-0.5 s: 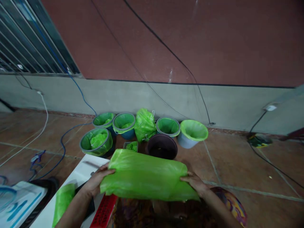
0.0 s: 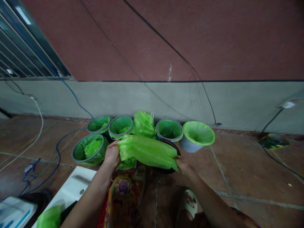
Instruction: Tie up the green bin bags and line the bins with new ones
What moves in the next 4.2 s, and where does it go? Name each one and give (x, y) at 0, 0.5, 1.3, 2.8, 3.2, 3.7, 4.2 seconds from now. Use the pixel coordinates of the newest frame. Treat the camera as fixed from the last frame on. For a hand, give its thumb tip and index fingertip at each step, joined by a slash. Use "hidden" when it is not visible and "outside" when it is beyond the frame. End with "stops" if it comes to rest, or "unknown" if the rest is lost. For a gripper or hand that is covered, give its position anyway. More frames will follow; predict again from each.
green bin bag: (148, 152) (165, 157) (170, 159) (168, 161) (167, 161) (167, 149) (166, 151)
left hand: (124, 145)/(125, 142) (161, 159)/(163, 155) (151, 149)/(153, 149) (152, 148)/(151, 145) (150, 143)/(151, 146) (149, 141)/(150, 143) (145, 149)/(148, 147)
right hand: (174, 158)/(171, 159) (172, 157)/(170, 157) (196, 169)/(193, 167) (177, 152)/(180, 144) (172, 146)/(172, 146) (173, 140)/(173, 143) (180, 150)/(179, 152)

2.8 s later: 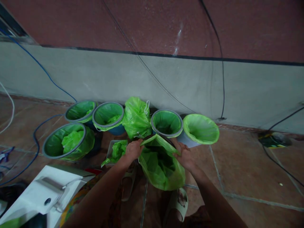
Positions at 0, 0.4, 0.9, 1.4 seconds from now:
green bin bag: (161, 163) (160, 162) (161, 147) (160, 149)
left hand: (143, 147)/(142, 143) (142, 140)/(142, 144) (142, 136)/(142, 139) (135, 146)/(139, 144)
right hand: (174, 153)/(178, 143) (168, 145)/(168, 145) (170, 137)/(169, 139) (177, 150)/(176, 151)

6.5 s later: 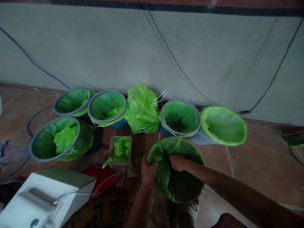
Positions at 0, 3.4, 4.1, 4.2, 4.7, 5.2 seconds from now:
green bin bag: (175, 171) (175, 168) (162, 166) (160, 166) (160, 165) (166, 169)
dark brown round bin: (175, 174) (174, 169) (162, 168) (160, 168) (160, 167) (166, 171)
left hand: (155, 162)/(148, 154) (156, 144)/(156, 143) (169, 158)/(160, 146) (171, 153)/(162, 145) (168, 152)/(166, 153) (155, 135)/(154, 133)

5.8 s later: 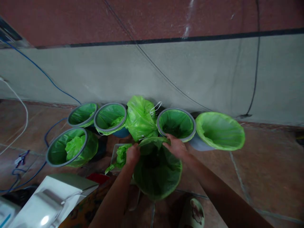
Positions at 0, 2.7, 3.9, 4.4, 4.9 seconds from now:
green bin bag: (158, 168) (164, 175) (163, 178) (169, 181) (168, 178)
dark brown round bin: (158, 170) (164, 176) (163, 179) (169, 183) (168, 180)
left hand: (139, 148)/(140, 149) (149, 152)/(150, 152) (137, 171)/(140, 172) (147, 159)/(142, 152) (151, 152)/(153, 152)
right hand: (164, 144)/(166, 136) (175, 143)/(174, 145) (158, 160)/(154, 158) (175, 146)/(175, 145) (177, 145)/(177, 146)

